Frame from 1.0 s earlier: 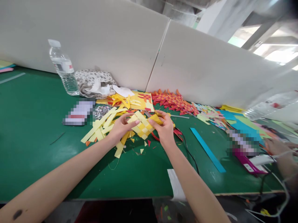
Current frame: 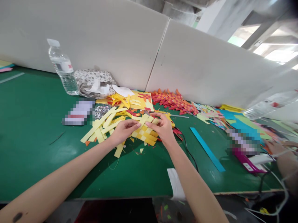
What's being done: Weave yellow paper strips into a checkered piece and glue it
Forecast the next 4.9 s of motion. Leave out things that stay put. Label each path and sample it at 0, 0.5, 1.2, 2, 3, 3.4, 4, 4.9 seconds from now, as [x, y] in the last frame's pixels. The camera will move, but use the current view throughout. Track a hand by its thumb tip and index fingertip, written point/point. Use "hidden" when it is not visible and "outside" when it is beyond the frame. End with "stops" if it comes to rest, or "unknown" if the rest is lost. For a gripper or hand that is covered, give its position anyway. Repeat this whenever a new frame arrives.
yellow checkered woven paper piece: [146, 130] [147, 132] [146, 138] [147, 133] [143, 132] [139, 127] [140, 129] [138, 126]
left hand: [142, 125]/[141, 127] [143, 127]/[140, 131] [144, 130]/[144, 132] [142, 129]/[141, 129] [144, 131]/[144, 128] [140, 124]/[140, 122] [141, 124]/[141, 121] [138, 121]/[137, 120]

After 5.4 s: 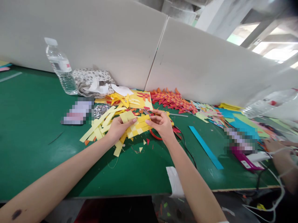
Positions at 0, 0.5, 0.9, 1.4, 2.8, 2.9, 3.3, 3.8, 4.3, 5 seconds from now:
yellow checkered woven paper piece: [137, 125] [139, 128] [139, 129] [139, 129] [138, 123] [138, 123] [138, 122] [137, 125] [138, 129] [137, 132]
left hand: [137, 120]/[136, 119] [139, 122]/[138, 121] [139, 122]/[139, 123] [140, 126]/[137, 123] [137, 121]/[134, 118] [137, 121]/[134, 118] [137, 121]/[135, 118] [138, 122]/[136, 118] [139, 124]/[138, 120] [140, 126]/[138, 123]
right hand: [146, 122]/[152, 113] [144, 124]/[148, 115] [143, 125]/[147, 116] [144, 123]/[151, 112] [147, 119]/[152, 113] [147, 120]/[151, 113] [141, 125]/[148, 113] [143, 123]/[148, 114] [142, 124]/[147, 114] [140, 129]/[143, 117]

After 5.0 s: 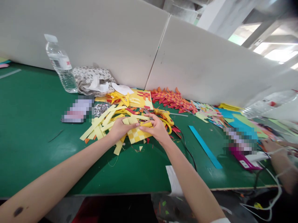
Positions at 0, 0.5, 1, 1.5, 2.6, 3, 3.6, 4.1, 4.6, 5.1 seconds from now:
yellow checkered woven paper piece: [138, 131] [141, 129] [143, 133] [143, 132] [136, 120] [133, 118] [133, 117] [134, 117] [138, 124] [138, 125]
left hand: [140, 125]/[138, 122] [140, 128]/[139, 122] [142, 132]/[142, 126] [142, 132]/[141, 126] [136, 119]/[133, 116] [132, 117]/[132, 115] [136, 125]/[135, 115] [138, 126]/[136, 116] [141, 134]/[140, 119] [141, 135]/[141, 121]
right hand: [140, 128]/[144, 116] [144, 126]/[146, 116] [144, 127]/[146, 115] [144, 126]/[147, 115] [151, 116]/[154, 115] [138, 126]/[143, 121] [140, 124]/[142, 119] [146, 119]/[147, 119] [145, 121]/[143, 115] [142, 123]/[141, 119]

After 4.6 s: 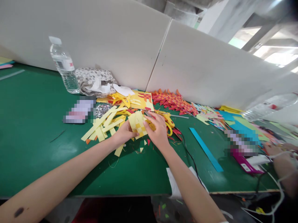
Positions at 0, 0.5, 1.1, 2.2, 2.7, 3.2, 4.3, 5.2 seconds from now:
yellow checkered woven paper piece: [139, 125] [139, 126] [141, 127] [146, 139] [147, 138] [145, 135] [144, 132] [142, 131]
left hand: [142, 135]/[141, 120] [142, 136]/[142, 122] [143, 127]/[142, 124] [144, 131]/[141, 132] [145, 132]/[140, 133] [143, 130]/[139, 129] [142, 130]/[136, 123] [142, 127]/[138, 123]
right hand: [146, 122]/[144, 117] [143, 124]/[142, 121] [145, 124]/[147, 125] [143, 126]/[145, 127] [145, 125]/[145, 126] [145, 125]/[147, 120] stops

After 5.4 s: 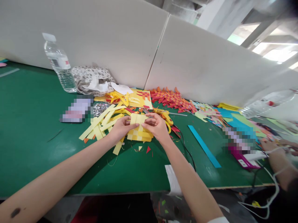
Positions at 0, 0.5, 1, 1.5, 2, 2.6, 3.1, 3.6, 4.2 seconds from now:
yellow checkered woven paper piece: [140, 129] [138, 127] [138, 127] [135, 124] [135, 123] [134, 120] [134, 119] [134, 119] [136, 117]
left hand: [141, 125]/[137, 121] [139, 124]/[137, 120] [139, 126]/[137, 121] [138, 123]/[136, 118] [138, 122]/[135, 118] [137, 123]/[134, 116] [137, 122]/[134, 116] stops

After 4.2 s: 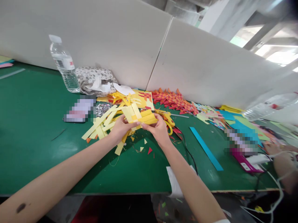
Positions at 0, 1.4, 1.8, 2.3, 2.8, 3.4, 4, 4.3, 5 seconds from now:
yellow checkered woven paper piece: [138, 118] [138, 117] [138, 116] [144, 127] [146, 132] [142, 130] [138, 126] stops
left hand: [140, 123]/[137, 115] [140, 121]/[137, 116] [141, 122]/[138, 117] [145, 133]/[143, 124] [145, 138]/[143, 131] [146, 131]/[143, 125] [141, 122]/[140, 120] stops
right hand: [142, 125]/[150, 115] [142, 126]/[148, 115] [142, 126]/[149, 115] [149, 120]/[155, 111] [147, 123]/[153, 112] [142, 126]/[147, 114] [143, 127]/[144, 122] [143, 127]/[144, 125] [144, 126]/[147, 121]

